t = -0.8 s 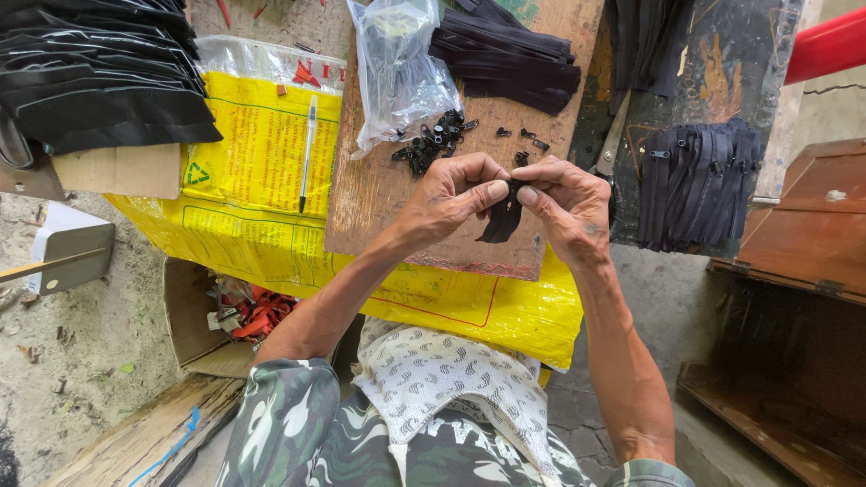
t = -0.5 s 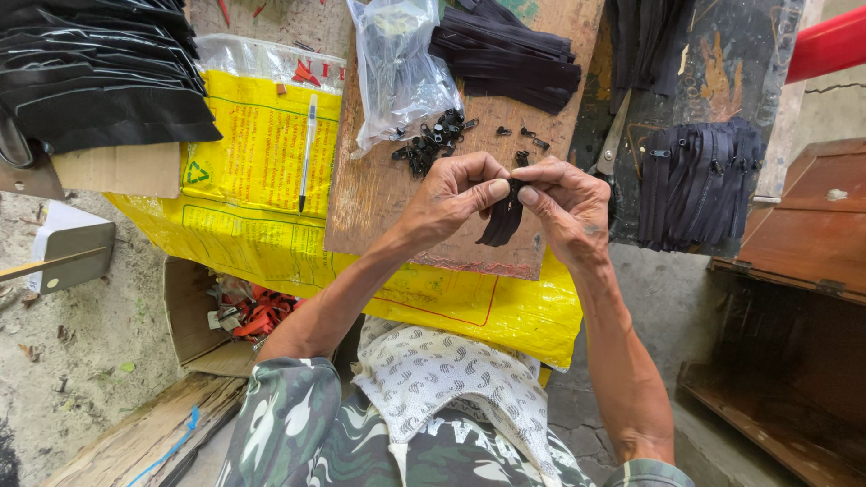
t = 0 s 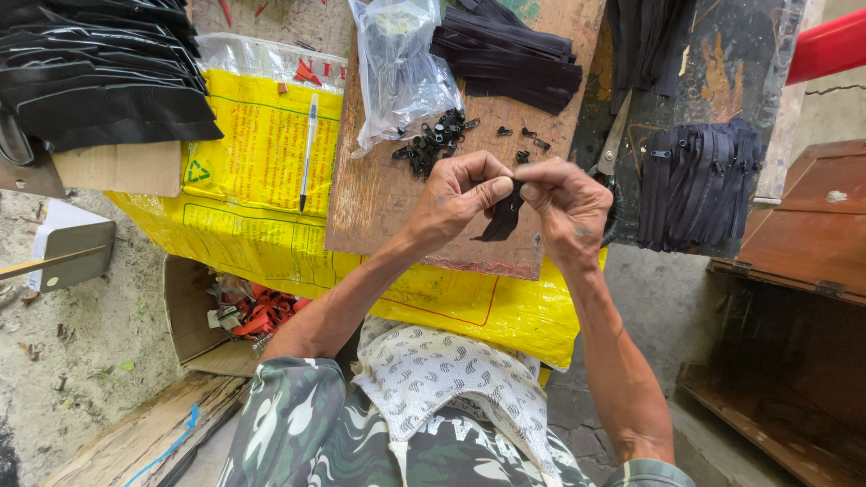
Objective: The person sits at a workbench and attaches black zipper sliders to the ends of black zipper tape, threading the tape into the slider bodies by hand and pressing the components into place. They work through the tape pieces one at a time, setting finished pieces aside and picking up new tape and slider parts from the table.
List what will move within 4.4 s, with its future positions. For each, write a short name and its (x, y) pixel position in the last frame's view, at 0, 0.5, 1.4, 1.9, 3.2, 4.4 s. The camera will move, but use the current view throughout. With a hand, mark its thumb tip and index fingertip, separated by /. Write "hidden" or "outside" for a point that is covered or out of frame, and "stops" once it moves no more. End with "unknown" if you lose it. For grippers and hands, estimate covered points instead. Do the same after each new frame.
black zipper tape: (503, 215) (503, 216) (488, 214) (500, 215) (658, 181) hidden
small black zipper slider: hidden (517, 186) (503, 182) (507, 185) (653, 162) hidden
left hand: (507, 186)/(508, 189) (508, 186)/(507, 192) (497, 167)/(495, 179) (503, 158)/(500, 173) (496, 181)/(496, 173) (489, 167)/(481, 140)
right hand: (521, 191)/(527, 171) (521, 187)/(525, 188) (510, 187)/(512, 175) (517, 185)/(522, 178) (651, 179)/(676, 165) (571, 96)/(581, 86)

